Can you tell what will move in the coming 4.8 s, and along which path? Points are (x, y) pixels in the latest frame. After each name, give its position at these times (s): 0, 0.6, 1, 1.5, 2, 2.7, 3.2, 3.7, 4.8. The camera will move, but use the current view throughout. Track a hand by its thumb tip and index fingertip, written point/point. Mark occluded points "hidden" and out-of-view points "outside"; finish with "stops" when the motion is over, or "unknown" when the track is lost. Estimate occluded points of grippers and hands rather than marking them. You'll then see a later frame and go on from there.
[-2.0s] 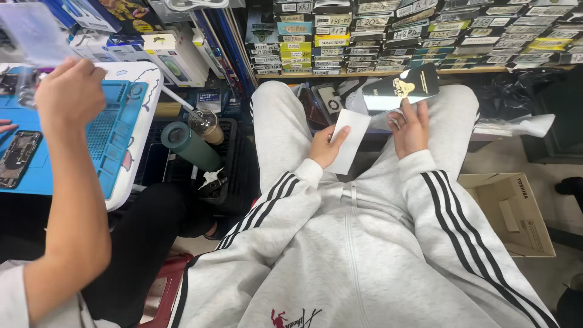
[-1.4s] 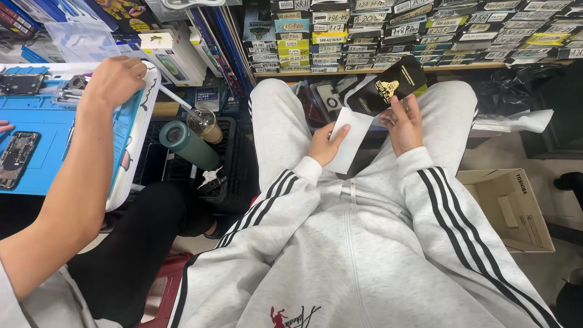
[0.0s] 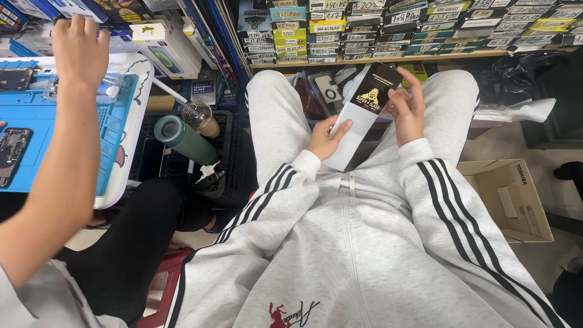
black screen protector with gold logo: (372, 94) (368, 96) (364, 99) (360, 105) (355, 110) (350, 118) (345, 125) hidden hidden
left hand: (354, 119)/(352, 125) (353, 119)/(353, 122) (351, 119)/(353, 122) (351, 117)/(351, 123) (350, 116)/(350, 122) (349, 114)/(349, 122) (347, 112)/(348, 119) (345, 112)/(346, 118) (344, 112)/(347, 108)
right hand: (389, 91)/(400, 70) (384, 95)/(393, 72) (381, 97)/(389, 76) (378, 101)/(383, 80) (374, 104)/(378, 84) (370, 107)/(370, 91) (367, 110)/(364, 96) (363, 114)/(358, 103) (362, 107)/(360, 107)

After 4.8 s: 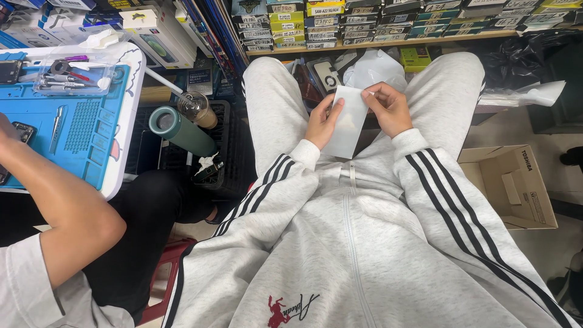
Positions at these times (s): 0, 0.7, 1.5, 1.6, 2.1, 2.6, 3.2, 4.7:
left hand: (343, 100)/(346, 95) (335, 102)/(340, 97) (340, 100)/(341, 94) (342, 100)/(343, 95) (338, 100)/(341, 94) (339, 101)/(344, 97) (338, 101)/(344, 96) (344, 112)/(342, 105)
right hand: (362, 94)/(360, 94) (356, 102)/(355, 97) (355, 102)/(353, 97) (355, 102)/(354, 97) (355, 102)/(355, 96) (355, 105)/(354, 97) (354, 103)/(353, 94) (457, 196)/(463, 199)

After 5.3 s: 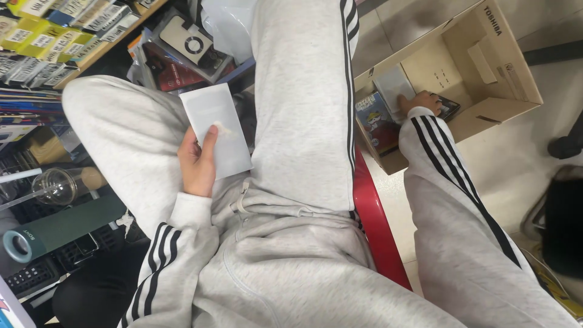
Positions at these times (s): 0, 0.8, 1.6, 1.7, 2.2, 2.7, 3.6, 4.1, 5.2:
white translucent sleeve: (216, 131) (215, 127) (240, 175) hidden hidden hidden hidden hidden hidden
stack of white sleeves: (394, 89) (442, 82) (220, 268) (208, 267) (222, 225) (190, 186) (220, 176) (215, 189) (16, 196)
anti-static screen protector box: (441, 108) (441, 108) (441, 108) (441, 108) (441, 108) (441, 108) (429, 113) (424, 121) (127, 227)
left hand: (213, 125)/(213, 123) (209, 134)/(206, 114) (221, 167)/(257, 175) (246, 199)/(273, 176) (259, 199)/(271, 164) (166, 172)/(206, 150) (198, 148)/(220, 126) (210, 162)/(237, 155) outside
right hand: (400, 94)/(422, 97) (440, 84)/(453, 86) (257, 248)/(241, 242) (242, 249)/(224, 242) (193, 242)/(159, 213) (437, 48)/(437, 42) (407, 130)/(403, 111) (434, 113)/(437, 105) (164, 209)/(145, 161)

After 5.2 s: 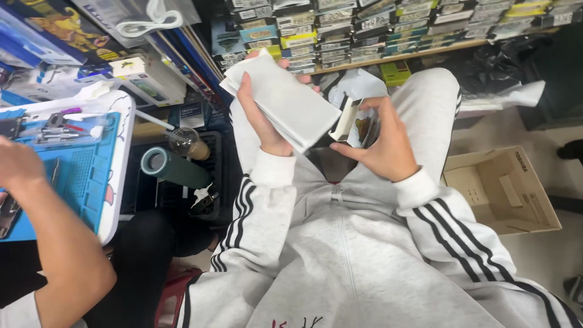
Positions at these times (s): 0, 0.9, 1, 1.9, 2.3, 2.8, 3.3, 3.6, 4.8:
stack of white sleeves: (281, 100) (313, 114) (314, 114) (310, 111) (328, 110) (355, 124) hidden hidden hidden
anti-static screen protector box: (357, 128) (342, 153) (344, 151) (348, 148) (347, 141) (358, 140) (353, 142) (354, 143) (363, 136)
left hand: (243, 74)/(260, 54) (306, 90)/(301, 72) (306, 92)/(298, 72) (306, 91)/(298, 69) (344, 114)/(334, 86) (353, 126)/(359, 104) (356, 133)/(363, 114) (355, 133)/(367, 114) (351, 127)/(362, 123)
right hand: (336, 147)/(366, 108) (331, 162)/(358, 130) (332, 158)/(362, 126) (331, 158)/(358, 127) (337, 149)/(366, 122) (341, 146)/(372, 121) (345, 146)/(371, 122) (346, 143)/(372, 120) (345, 141)/(377, 105)

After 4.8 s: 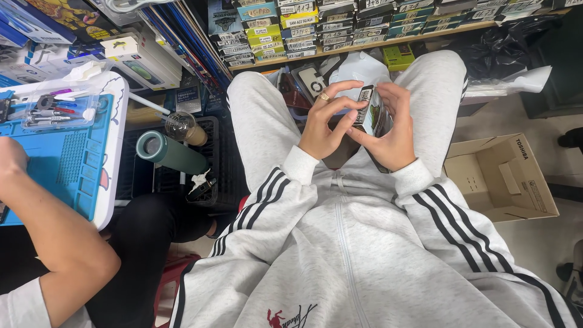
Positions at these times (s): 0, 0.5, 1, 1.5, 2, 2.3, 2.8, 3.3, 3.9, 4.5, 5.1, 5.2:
anti-static screen protector box: (372, 114) (373, 120) (375, 122) (370, 116) (358, 84) (346, 108) (463, 159) (432, 194) (422, 194) (433, 194) (479, 87) (443, 75)
right hand: (348, 126)/(382, 89) (355, 120)/(375, 91) (357, 128)/(388, 88) (353, 135)/(380, 91) (341, 105)/(359, 72) (390, 77)/(413, 61) (489, 153)/(491, 155) (445, 194)/(453, 199) (423, 183)/(432, 185) (432, 187)/(446, 183) (510, 76)/(532, 69) (471, 67)/(492, 54)

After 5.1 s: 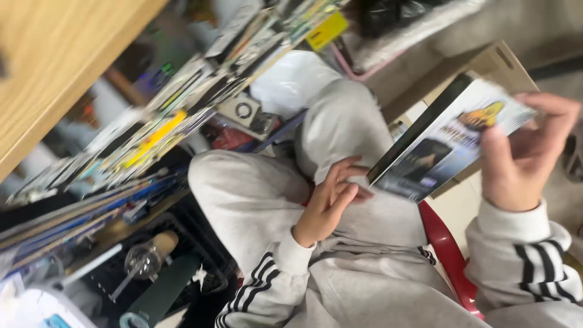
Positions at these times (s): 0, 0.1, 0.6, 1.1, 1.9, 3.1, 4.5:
anti-static screen protector box: (446, 141) (394, 151) (267, 199) (173, 212) (87, 186) (69, 171) hidden
left hand: (353, 186)/(358, 160) (323, 193)/(336, 155) (207, 202)/(227, 179) (189, 231)/(171, 214) (97, 238)/(94, 219) (92, 190)/(106, 184) (236, 168)/(238, 164)
right hand: (488, 124)/(519, 101) (428, 135)/(454, 107) (286, 176)/(282, 150) (260, 201)/(253, 185) (263, 196)/(259, 190) (262, 195)/(257, 189) (420, 132)/(439, 126)

